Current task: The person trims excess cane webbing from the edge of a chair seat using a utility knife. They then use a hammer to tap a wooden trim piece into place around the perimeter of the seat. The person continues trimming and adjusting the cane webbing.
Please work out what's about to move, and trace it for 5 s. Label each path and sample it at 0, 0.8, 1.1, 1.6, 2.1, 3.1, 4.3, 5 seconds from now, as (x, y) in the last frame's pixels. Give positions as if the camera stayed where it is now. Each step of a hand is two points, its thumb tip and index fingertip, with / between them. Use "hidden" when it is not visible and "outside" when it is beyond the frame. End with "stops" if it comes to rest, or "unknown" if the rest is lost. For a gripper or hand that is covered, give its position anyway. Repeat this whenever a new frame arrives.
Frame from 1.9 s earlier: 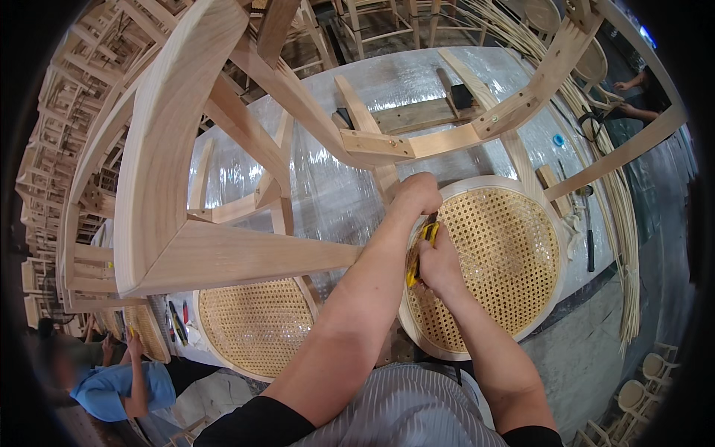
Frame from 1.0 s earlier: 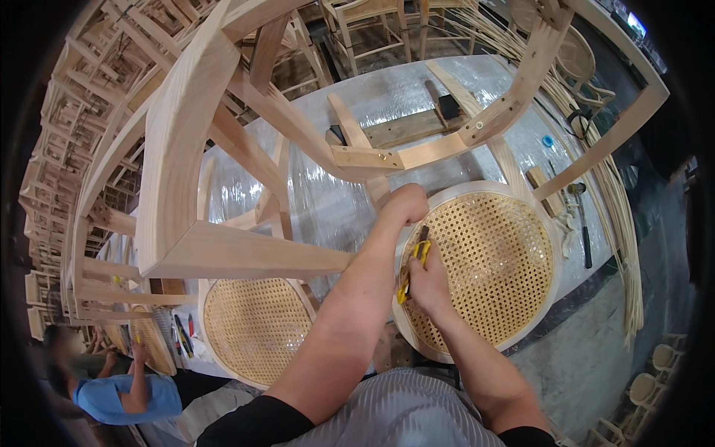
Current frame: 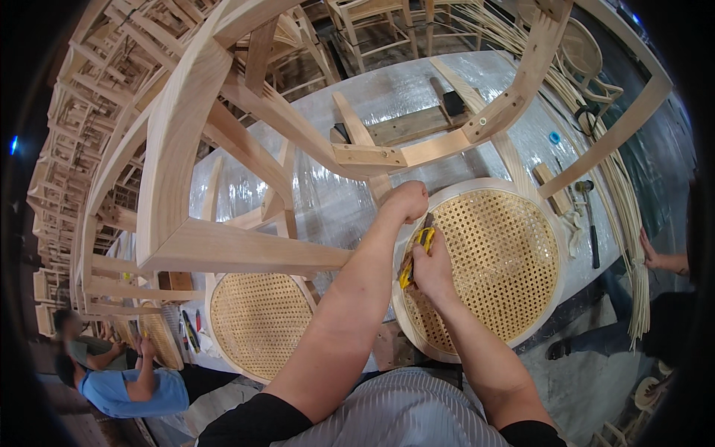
yellow utility knife: (419, 250) (417, 248) (420, 248) (418, 247) (419, 250) (459, 294) (488, 321) (473, 323)
left hand: (420, 205)/(421, 204) (421, 204)/(424, 205) (426, 205)/(428, 204) (427, 201)/(427, 203) (430, 198)/(429, 202) (423, 212)/(411, 204) (391, 338)/(401, 329) (357, 397)/(356, 390)
right hand: (418, 244)/(430, 224) (413, 242)/(428, 234) (417, 242)/(430, 234) (412, 244)/(427, 238) (414, 246)/(426, 242) (452, 295)/(466, 273) (480, 324)/(490, 301) (466, 329)/(475, 305)

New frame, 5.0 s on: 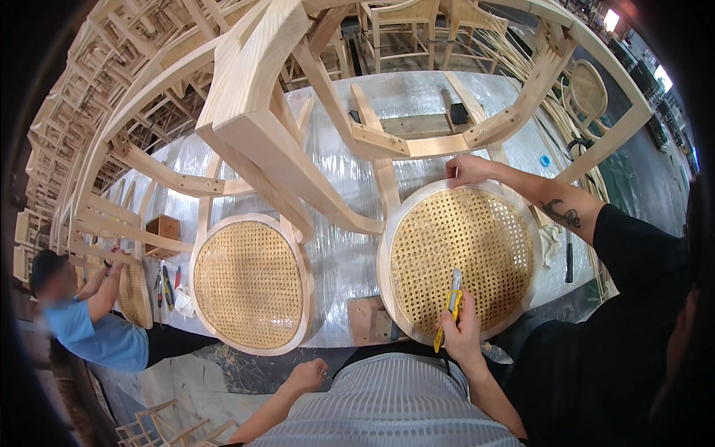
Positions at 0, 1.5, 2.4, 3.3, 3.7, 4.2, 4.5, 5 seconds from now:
yellow utility knife: (451, 306) (447, 317) (510, 310) (512, 317) (513, 298) (514, 304) (514, 300) (520, 286)
left hand: (326, 374)/(326, 368) (383, 270)/(377, 258) (377, 300)/(371, 276) (443, 186)/(435, 185) (442, 185)/(432, 182) (443, 186)/(434, 184) (439, 185)/(431, 181) (445, 184)/(437, 176)
right hand: (444, 310)/(454, 290) (445, 320)/(453, 294) (507, 313)/(508, 300) (509, 319)/(510, 308) (512, 300)/(511, 290) (514, 307)/(513, 295) (513, 304)/(510, 294) (520, 291)/(519, 279)

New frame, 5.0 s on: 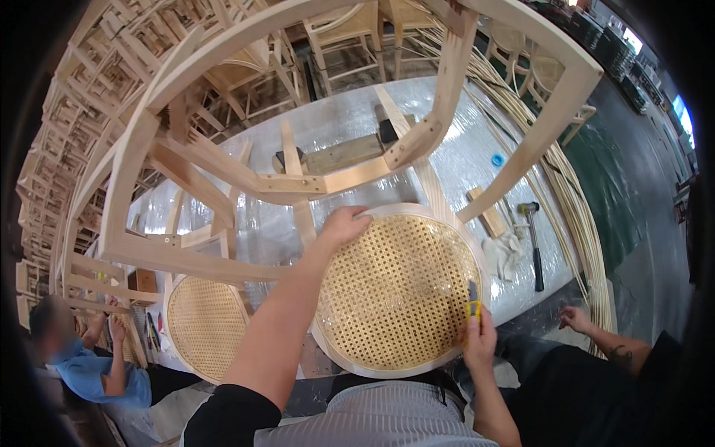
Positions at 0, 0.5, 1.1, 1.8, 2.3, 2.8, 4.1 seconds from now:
yellow utility knife: (473, 310) (411, 225) (396, 218) (399, 213) (400, 211) (408, 210) (511, 265)
left hand: (377, 211)/(373, 201) (367, 211)/(372, 208) (363, 213)/(371, 210) (363, 215)/(371, 212) (363, 215)/(370, 212) (371, 216)/(372, 212) (380, 219)/(369, 222)
right hand: (472, 316)/(473, 301) (426, 233)/(415, 217) (413, 223)/(399, 212) (414, 214)/(399, 207) (414, 213)/(400, 207) (422, 211)/(408, 203) (505, 272)/(513, 253)

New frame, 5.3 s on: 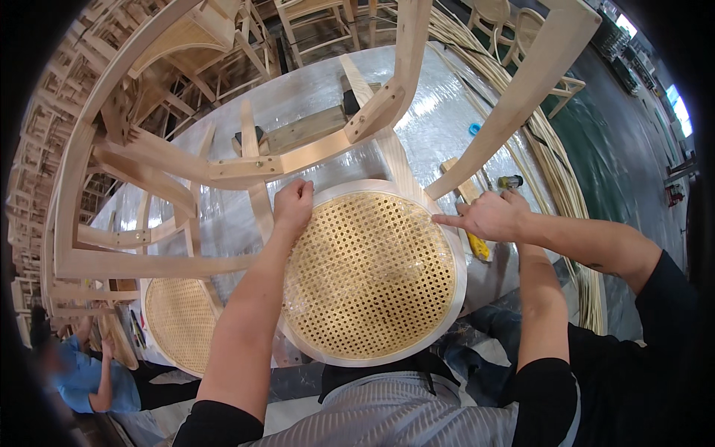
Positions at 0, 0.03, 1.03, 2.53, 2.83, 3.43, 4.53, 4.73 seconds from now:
yellow utility knife: (477, 244) (477, 244) (477, 244) (487, 186) (486, 205) (486, 224) (476, 230) (476, 232)
short thin cane strip: hidden hidden (480, 296) hidden hidden (460, 212) (456, 216) (457, 218)
left hand: (311, 180)/(308, 188) (311, 180)/(308, 188) (426, 300)/(428, 286) (466, 196)/(457, 194) (474, 204)/(462, 200) (453, 216)/(453, 214) stops
right hand: (469, 218)/(431, 219) (470, 220)/(431, 221) (490, 294)/(486, 285) (477, 194)/(478, 188) (476, 207)/(477, 205) (483, 229)/(484, 228) (476, 241)/(481, 237) (478, 242)/(481, 238)

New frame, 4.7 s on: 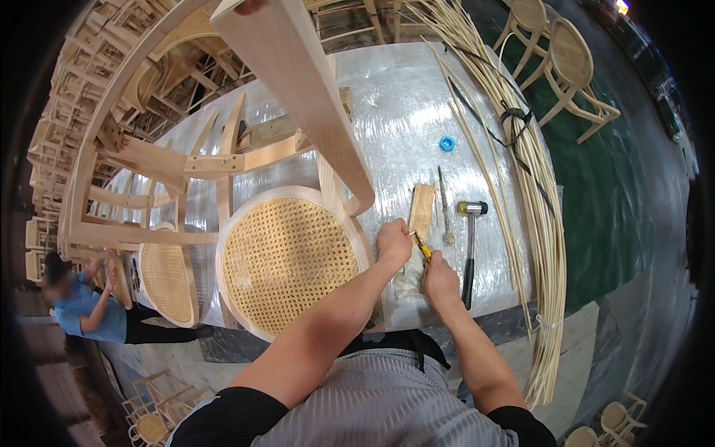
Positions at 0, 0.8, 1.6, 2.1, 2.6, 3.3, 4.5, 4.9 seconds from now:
yellow utility knife: (426, 253) (432, 249) (436, 249) (439, 245) (440, 256) (440, 252) (438, 249) (437, 255)
left hand: (406, 234)/(405, 233) (406, 233)/(407, 233) (408, 236)/(410, 234) (413, 237)/(413, 234) (409, 248)/(407, 248) (408, 245)/(408, 246) (407, 245)/(406, 245) (401, 247)/(401, 244)
right hand: (426, 264)/(433, 260) (431, 261)/(440, 258) (433, 256)/(442, 255) (437, 255)/(448, 253) stops

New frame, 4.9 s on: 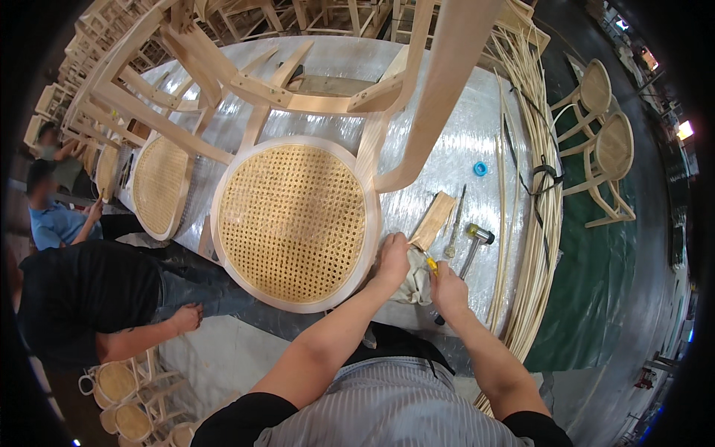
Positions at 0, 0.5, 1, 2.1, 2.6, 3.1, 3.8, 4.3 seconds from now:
yellow utility knife: (432, 265) (483, 273) (480, 280) stops
short thin cane strip: (411, 245) hidden hidden hidden (319, 140) stops
left hand: (402, 244)/(404, 241) (414, 233)/(416, 224) (438, 249)/(436, 248) (297, 169)/(296, 161) (312, 143)/(315, 136) stops
right hand: (433, 273)/(442, 269) (481, 281)/(494, 266) (467, 287)/(469, 279) (327, 154)/(324, 151) (328, 143)/(323, 141) (328, 149)/(320, 144) (330, 146)/(316, 146) (323, 144)/(319, 142)

